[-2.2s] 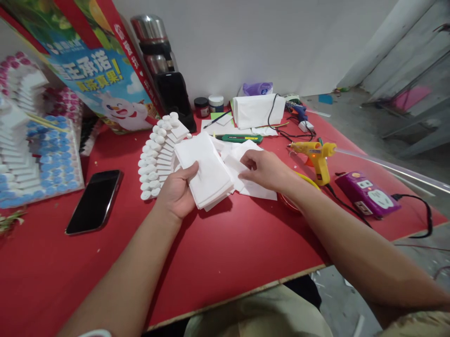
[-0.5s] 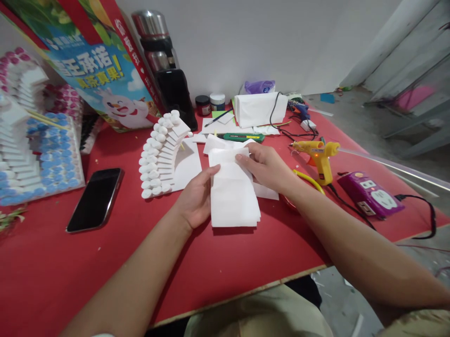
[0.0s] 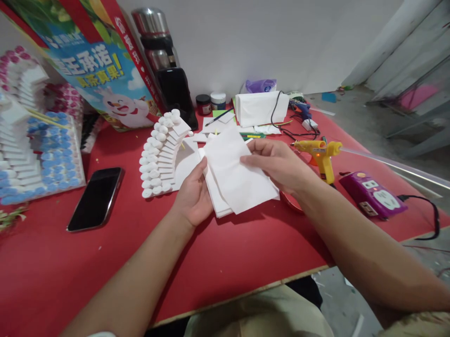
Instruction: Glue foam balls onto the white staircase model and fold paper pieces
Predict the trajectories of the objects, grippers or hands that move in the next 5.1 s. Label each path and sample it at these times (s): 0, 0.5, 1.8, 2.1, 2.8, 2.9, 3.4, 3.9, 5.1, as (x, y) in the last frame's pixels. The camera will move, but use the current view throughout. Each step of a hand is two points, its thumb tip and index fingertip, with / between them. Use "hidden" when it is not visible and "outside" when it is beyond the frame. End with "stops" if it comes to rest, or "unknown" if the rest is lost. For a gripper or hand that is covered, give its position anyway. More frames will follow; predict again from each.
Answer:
stack of white paper sheets: (219, 192) (226, 188) (232, 180) (219, 174) (205, 169) (208, 170) (232, 189) (242, 199) (229, 184)
white paper sheet: hidden hidden hidden hidden (232, 172) (239, 171) (256, 139) (254, 132) (228, 173)
left hand: (212, 158)/(228, 156) (221, 165)/(232, 158) (220, 158)/(236, 157) (214, 160)/(222, 155) (208, 156)/(188, 134) (208, 158)/(194, 137) (229, 169)/(234, 168) (241, 174)/(245, 179) (233, 176)/(211, 141)
right hand: (238, 162)/(242, 158) (228, 176)/(226, 164) (237, 164)/(247, 165) (252, 144)/(261, 155) (237, 177)/(242, 170) (245, 166)/(251, 165) (264, 125)/(261, 130) (277, 113)/(255, 115) (236, 175)/(226, 153)

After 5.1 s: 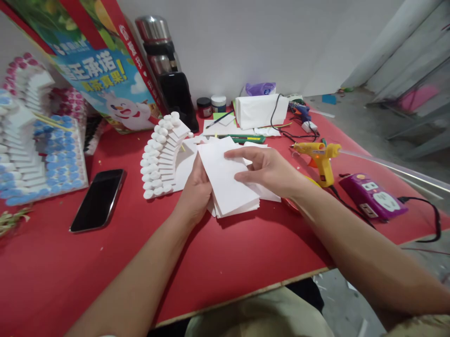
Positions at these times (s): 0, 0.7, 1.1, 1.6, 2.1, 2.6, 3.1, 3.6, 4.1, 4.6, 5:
stack of white paper sheets: (229, 185) (228, 180) (227, 179) (210, 162) (190, 149) (216, 171) (217, 186) (224, 181) (226, 179) (214, 172) (217, 174)
white paper sheet: hidden hidden hidden (221, 202) (214, 196) (259, 141) (234, 176) (228, 176) (227, 177) hidden hidden
white paper sheet: hidden hidden hidden hidden hidden hidden hidden hidden hidden (256, 154) (248, 157)
left hand: (233, 178)/(211, 143) (223, 168)/(221, 156) (224, 170)/(217, 155) (209, 160)/(215, 148) (186, 151)/(194, 130) (218, 169)/(229, 160) (222, 176)/(233, 168) (223, 168)/(238, 164) (222, 159)/(241, 162) (216, 166)/(225, 160) (219, 166)/(228, 160)
right hand: (236, 177)/(226, 155) (236, 180)/(226, 160) (235, 162)/(240, 153) (231, 159)/(235, 164) (225, 194)/(224, 197) (262, 140)/(271, 142) (246, 154)/(248, 142) (239, 171)/(236, 168) (237, 174)/(234, 171) (269, 155)/(260, 146) (254, 161)/(242, 153)

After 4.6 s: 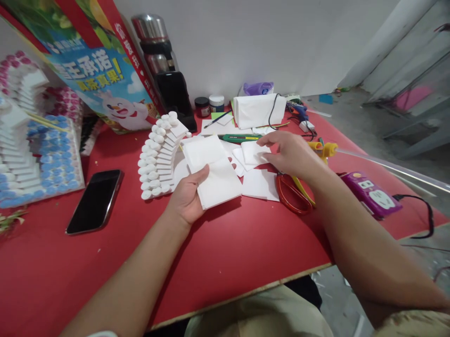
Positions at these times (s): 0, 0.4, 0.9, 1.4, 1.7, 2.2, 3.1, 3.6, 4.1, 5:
stack of white paper sheets: (212, 172) (215, 173) (215, 173) (218, 175) (228, 184) (227, 183) (207, 168) (210, 170) (225, 190) (238, 198)
white paper sheet: (255, 154) (246, 156) (252, 151) (276, 141) (227, 186) (229, 182) hidden hidden hidden hidden
white paper sheet: (260, 184) (260, 184) (260, 184) (260, 184) (260, 184) (260, 184) (260, 184) (257, 191) (229, 158) (231, 193)
left hand: (214, 166)/(223, 159) (217, 166)/(226, 160) (217, 167)/(227, 162) (219, 170)/(228, 165) (231, 178)/(242, 164) (220, 170)/(233, 166) (207, 161)/(213, 151) (210, 164)/(218, 158) (226, 175)/(231, 158) (235, 180)/(250, 180)
right hand: (267, 154)/(258, 145) (252, 161)/(240, 153) (259, 141)/(250, 144) (287, 139)/(274, 137) (233, 165)/(230, 166) (238, 161)/(232, 164) (272, 169)/(261, 168) (259, 170)/(256, 171) (249, 150)/(253, 145) (246, 164)/(236, 163)

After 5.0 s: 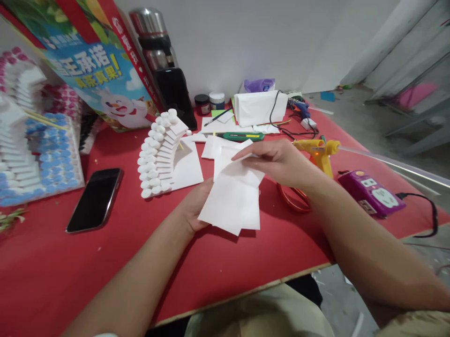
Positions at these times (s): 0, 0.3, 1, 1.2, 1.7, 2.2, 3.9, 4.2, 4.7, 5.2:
stack of white paper sheets: (238, 197) (236, 195) (236, 197) (234, 192) (210, 171) (212, 173) (231, 184) (217, 174) (205, 166) (211, 169)
white paper sheet: (231, 192) (243, 194) (238, 194) hidden hidden hidden hidden hidden hidden hidden
white paper sheet: hidden hidden hidden hidden (245, 156) (255, 135) (233, 179) hidden hidden hidden
white paper sheet: hidden hidden hidden hidden hidden hidden hidden (239, 155) (235, 155) (273, 146)
left hand: (235, 178)/(250, 179) (236, 184)/(249, 184) (241, 187)/(250, 184) (238, 184)/(249, 180) (209, 164)/(215, 156) (212, 166)/(217, 156) (229, 168)/(237, 164) (214, 161)/(226, 160) (217, 173)/(210, 145) (225, 179)/(217, 153)
right hand: (246, 162)/(236, 161) (246, 162)/(250, 168) (238, 165)/(242, 171) (252, 151)/(248, 146) (253, 163)/(249, 141) (260, 144)/(260, 131) unknown

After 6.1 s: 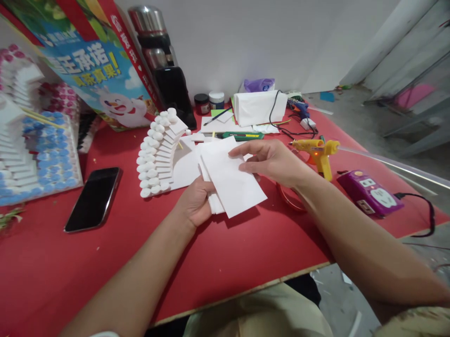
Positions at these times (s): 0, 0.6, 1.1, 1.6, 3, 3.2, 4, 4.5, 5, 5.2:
stack of white paper sheets: (214, 185) (223, 180) (221, 176) (189, 154) hidden (230, 172) (227, 171) stops
white paper sheet: (233, 177) (229, 175) (222, 173) hidden hidden hidden hidden hidden hidden hidden
white paper sheet: hidden hidden hidden (227, 147) (261, 113) (251, 123) (232, 173) (236, 177) (248, 180) (250, 179)
left hand: (232, 187)/(229, 156) (216, 159)/(233, 158) (222, 166)/(228, 157) (185, 149)/(192, 130) unknown
right hand: (240, 169)/(231, 157) (237, 170)/(230, 157) (238, 162)/(235, 150) (244, 161)/(242, 163) (274, 129)/(277, 127) (256, 139)/(265, 138) (236, 164)/(237, 166) (239, 164)/(231, 157) (245, 162)/(238, 159) (246, 161)/(241, 161)

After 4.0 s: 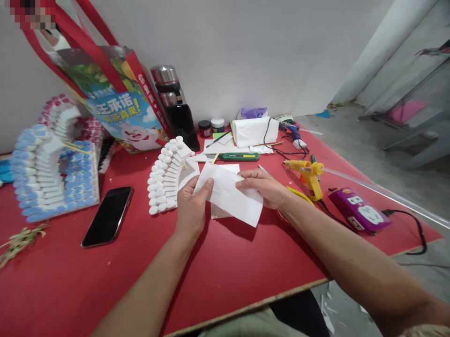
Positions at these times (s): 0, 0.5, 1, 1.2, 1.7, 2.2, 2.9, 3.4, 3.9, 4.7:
white paper sheet: (231, 194) (235, 197) (245, 199) (246, 198) (247, 198) (241, 201) (241, 196) (240, 196) (243, 197) (243, 185)
left hand: (218, 178)/(214, 172) (220, 186)/(222, 185) (218, 193)/(225, 187) (216, 195)/(226, 188) (227, 196)/(228, 186) (223, 190)/(222, 195) (218, 189)/(224, 184) (225, 191)/(227, 184) (225, 189)/(229, 182) (217, 189)/(221, 188)
right hand: (234, 185)/(235, 187) (237, 185)/(230, 178) (242, 184)/(236, 181) (243, 182)/(238, 183) (234, 188)/(236, 179) (235, 193)/(235, 192) (241, 187)/(234, 181) (245, 186)/(236, 184) (240, 191)/(233, 188) (260, 177)/(257, 180)

